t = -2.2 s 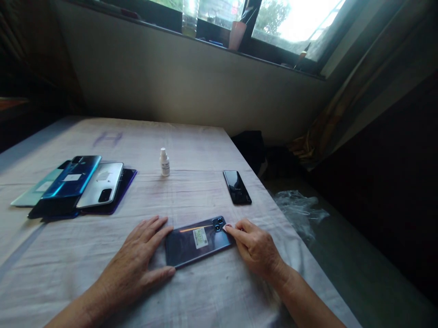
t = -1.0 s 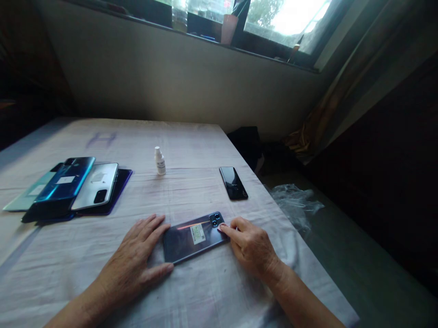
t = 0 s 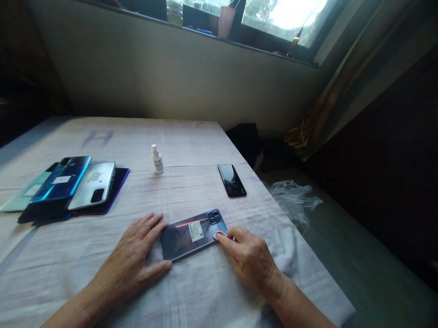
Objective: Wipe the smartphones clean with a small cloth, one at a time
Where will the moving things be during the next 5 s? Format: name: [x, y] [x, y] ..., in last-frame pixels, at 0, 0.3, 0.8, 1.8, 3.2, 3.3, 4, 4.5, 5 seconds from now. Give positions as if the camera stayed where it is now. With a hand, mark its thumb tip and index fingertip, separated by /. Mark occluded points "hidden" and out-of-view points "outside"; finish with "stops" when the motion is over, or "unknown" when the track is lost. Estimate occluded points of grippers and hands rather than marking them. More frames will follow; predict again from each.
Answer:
small white cleaning cloth: [217, 236] [224, 233] [207, 222] [212, 235] [191, 221] [200, 215] [190, 237] [188, 232] [202, 227]
right hand: [229, 242]/[216, 235] [236, 241]/[222, 235] [214, 228]/[205, 223] [222, 242]/[209, 234] [198, 226]/[190, 222] [206, 222]/[197, 218] [197, 241]/[188, 238] [194, 237]/[186, 234] [209, 233]/[198, 228]

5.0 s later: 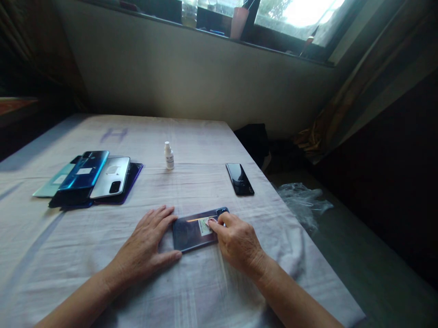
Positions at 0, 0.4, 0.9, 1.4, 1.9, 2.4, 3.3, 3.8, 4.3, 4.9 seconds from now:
small white cleaning cloth: [210, 221] [210, 226] [206, 217] [206, 230] [204, 238] [215, 234] [226, 254] [215, 223] [213, 236] [204, 239]
right hand: [217, 228]/[206, 222] [219, 233]/[208, 228] [212, 225]/[203, 220] [212, 236]/[203, 232] [210, 242]/[201, 238] [227, 240]/[213, 235] [239, 263]/[223, 256] [227, 232]/[214, 225] [224, 242]/[211, 236] [212, 248]/[201, 241]

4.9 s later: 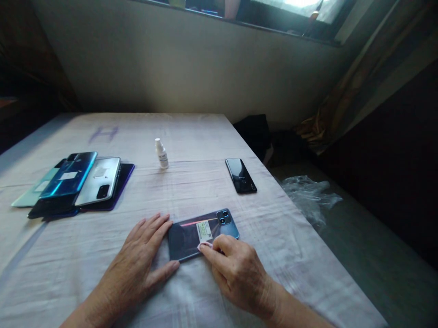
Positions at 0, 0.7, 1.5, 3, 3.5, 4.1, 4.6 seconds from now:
small white cleaning cloth: [202, 246] [229, 223] [218, 211] [228, 213] [225, 208] [222, 218] [219, 218]
right hand: [212, 256]/[199, 249] [241, 232]/[226, 223] [228, 220]/[216, 215] [239, 221]/[224, 214] [235, 217]/[222, 209] [234, 227]/[219, 220] [230, 227]/[216, 221]

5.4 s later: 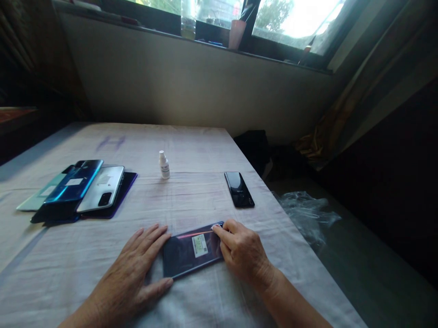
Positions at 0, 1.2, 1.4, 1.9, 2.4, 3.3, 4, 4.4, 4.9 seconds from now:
small white cleaning cloth: [214, 227] [222, 222] [224, 224] [227, 233] [224, 223] [223, 238] [214, 232] [212, 226] [223, 223]
right hand: [225, 238]/[212, 229] [233, 232]/[219, 224] [235, 234]/[221, 225] [240, 245]/[224, 233] [234, 232]/[220, 225] [236, 250]/[220, 240] [222, 242]/[212, 236] [222, 235]/[211, 229] [233, 234]/[220, 225]

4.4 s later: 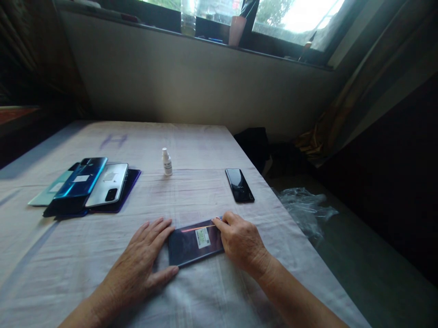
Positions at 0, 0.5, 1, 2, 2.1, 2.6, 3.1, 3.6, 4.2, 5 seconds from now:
small white cleaning cloth: [214, 220] [224, 216] [225, 220] [216, 218] [215, 219] [223, 217] [224, 223] [224, 221] [217, 221] [226, 223]
right hand: [223, 228]/[213, 222] [234, 227]/[222, 219] [237, 231]/[222, 221] [226, 229]/[214, 223] [225, 230]/[213, 223] [233, 228]/[221, 221] [234, 234]/[221, 227] [234, 230]/[222, 223] [227, 229]/[214, 222] [236, 231]/[224, 225]

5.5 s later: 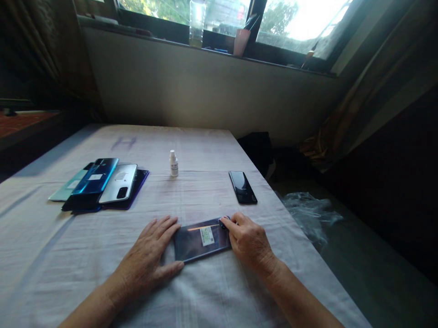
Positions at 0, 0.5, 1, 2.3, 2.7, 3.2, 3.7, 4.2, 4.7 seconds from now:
gray-blue smartphone with white sticker: [205, 239] [205, 239] [205, 239] [205, 239] [206, 237] [205, 233] [205, 230] stops
small white cleaning cloth: [222, 219] [221, 233] [229, 232] [224, 247] [238, 234] [224, 233] [230, 225] [236, 219] [230, 222]
left hand: [178, 260]/[181, 227] [179, 261]/[179, 228] [178, 261]/[180, 228] [179, 261]/[180, 227] [180, 261]/[181, 228] [180, 255]/[182, 231] [179, 249]/[182, 231] stops
right hand: [232, 226]/[220, 220] [233, 240]/[219, 234] [239, 240]/[226, 234] [238, 257]/[223, 246] [251, 248]/[236, 233] [237, 244]/[222, 232] [239, 237]/[226, 223] [245, 231]/[233, 217] [241, 233]/[228, 221]

